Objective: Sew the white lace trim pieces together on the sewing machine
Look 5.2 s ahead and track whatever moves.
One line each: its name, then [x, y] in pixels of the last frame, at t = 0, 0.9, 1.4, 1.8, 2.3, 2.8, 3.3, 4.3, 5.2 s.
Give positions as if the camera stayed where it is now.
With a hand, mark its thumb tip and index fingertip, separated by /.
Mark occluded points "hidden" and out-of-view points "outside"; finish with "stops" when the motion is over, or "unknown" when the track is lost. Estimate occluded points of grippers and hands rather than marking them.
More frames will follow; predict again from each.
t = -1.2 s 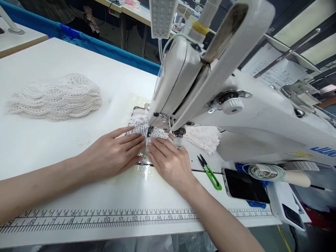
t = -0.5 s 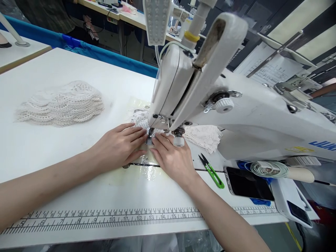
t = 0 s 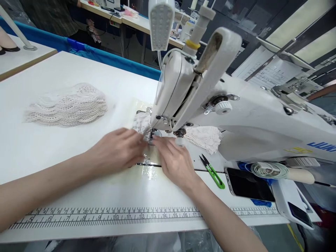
white lace piece: [142, 125] [144, 183] [146, 179] [144, 181] [145, 181] [145, 178] [148, 174] [154, 175] [158, 162]
left hand: [146, 157]/[145, 148] [145, 149]/[144, 152] [145, 152]/[144, 155] [147, 154]/[145, 157] [144, 153]/[143, 158] [144, 153]/[143, 158] [144, 152]/[146, 155] [144, 155]/[148, 156] [145, 155]/[156, 148]
right hand: [162, 149]/[149, 142] [150, 157]/[149, 150] [148, 156]/[148, 156] [148, 157]/[150, 162] [154, 156]/[150, 150] [156, 159]/[150, 155] [156, 159]/[151, 160] [153, 149]/[150, 148] [163, 145]/[164, 139]

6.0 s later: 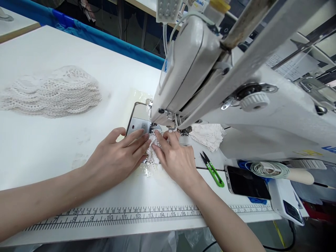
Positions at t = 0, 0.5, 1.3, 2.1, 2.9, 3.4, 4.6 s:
white lace piece: [153, 152] [153, 152] [157, 148] [159, 146] [163, 147] [161, 145] [158, 132]
left hand: [145, 149]/[154, 142] [147, 149]/[152, 141] [149, 146]/[152, 136] [151, 134]/[147, 141] [151, 135]/[154, 136] [148, 139]/[150, 141] [148, 149]/[150, 140]
right hand: [153, 144]/[156, 132] [155, 142]/[157, 130] [157, 142]/[157, 133] [153, 145]/[152, 137] [159, 136]/[156, 138] [157, 142]/[152, 141] [155, 143]/[151, 141]

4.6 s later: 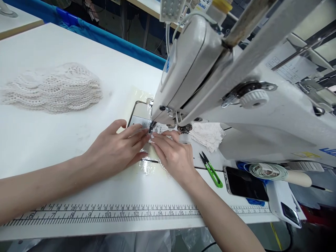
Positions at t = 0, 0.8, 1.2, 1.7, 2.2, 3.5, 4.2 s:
white lace piece: [159, 131] [158, 131] [159, 130] [158, 130] [157, 146] [138, 125] [139, 125]
left hand: [148, 147]/[150, 139] [147, 145]/[147, 139] [147, 142]/[148, 136] [147, 140]/[149, 134] [150, 150]/[144, 144] [147, 157]/[150, 145] [147, 156]/[151, 142]
right hand: [156, 141]/[152, 139] [152, 145]/[152, 138] [153, 142]/[152, 136] [153, 142]/[153, 133] [164, 135]/[160, 131] [163, 152]/[150, 148] [163, 151]/[150, 147]

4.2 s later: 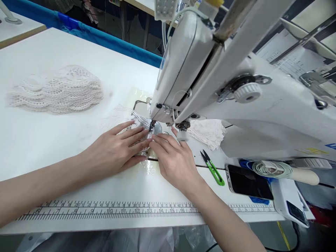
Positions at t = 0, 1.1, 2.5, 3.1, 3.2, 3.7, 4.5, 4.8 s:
white lace piece: [138, 123] [148, 132] [136, 122] [136, 121] [137, 121] [138, 120] [139, 113] [138, 117]
left hand: [146, 154]/[150, 140] [151, 134]/[149, 133] [140, 140]/[152, 138] [140, 140]/[156, 138] [141, 141]/[153, 139] [141, 142]/[148, 139] [142, 135]/[146, 124] [126, 123]/[128, 128]
right hand: [163, 149]/[149, 145] [155, 133]/[153, 134] [149, 147]/[148, 140] [149, 146]/[148, 138] [150, 145]/[148, 137] [150, 144]/[149, 136] [156, 141]/[156, 133] [155, 144]/[148, 134]

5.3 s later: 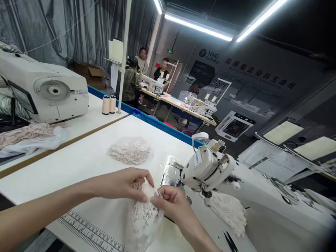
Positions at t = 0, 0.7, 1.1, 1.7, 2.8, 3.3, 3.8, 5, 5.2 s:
white lace piece: [144, 213] [135, 146] [135, 148] [143, 150] stops
white lace piece: hidden hidden hidden [229, 209] [225, 207] [178, 219] [177, 234] [177, 226] [179, 226]
left hand: [149, 199]/[146, 193] [136, 136]/[132, 139] [131, 135]/[131, 136] [144, 140]/[142, 141] [174, 208]/[175, 206] [174, 198]/[172, 208] unknown
right hand: [149, 200]/[155, 204] [149, 138]/[148, 144] [149, 142]/[147, 145] [207, 218]/[196, 214] [203, 204]/[199, 206] [201, 241]/outside [178, 229]/[179, 220] [185, 220]/[180, 217] [186, 219]/[181, 217]

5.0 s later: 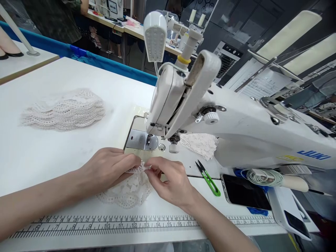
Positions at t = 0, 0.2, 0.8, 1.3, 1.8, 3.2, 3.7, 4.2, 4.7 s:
white lace piece: [128, 186] [128, 187] [125, 187] [130, 194] [143, 182] [146, 166] [146, 164] [147, 158] [148, 156]
left hand: [132, 161]/[132, 168] [131, 162]/[135, 167] [135, 166]/[145, 163] [138, 163]/[137, 164] [140, 174]/[146, 164] [144, 159]/[150, 150] [145, 157]/[151, 150] [142, 163]/[142, 159] unknown
right hand: [151, 168]/[143, 169] [151, 168]/[144, 169] [145, 179]/[141, 192] [145, 162]/[142, 168] [146, 154]/[143, 150] [153, 153]/[154, 144] [154, 152]/[155, 145] [156, 158]/[155, 155] [158, 158]/[154, 164]

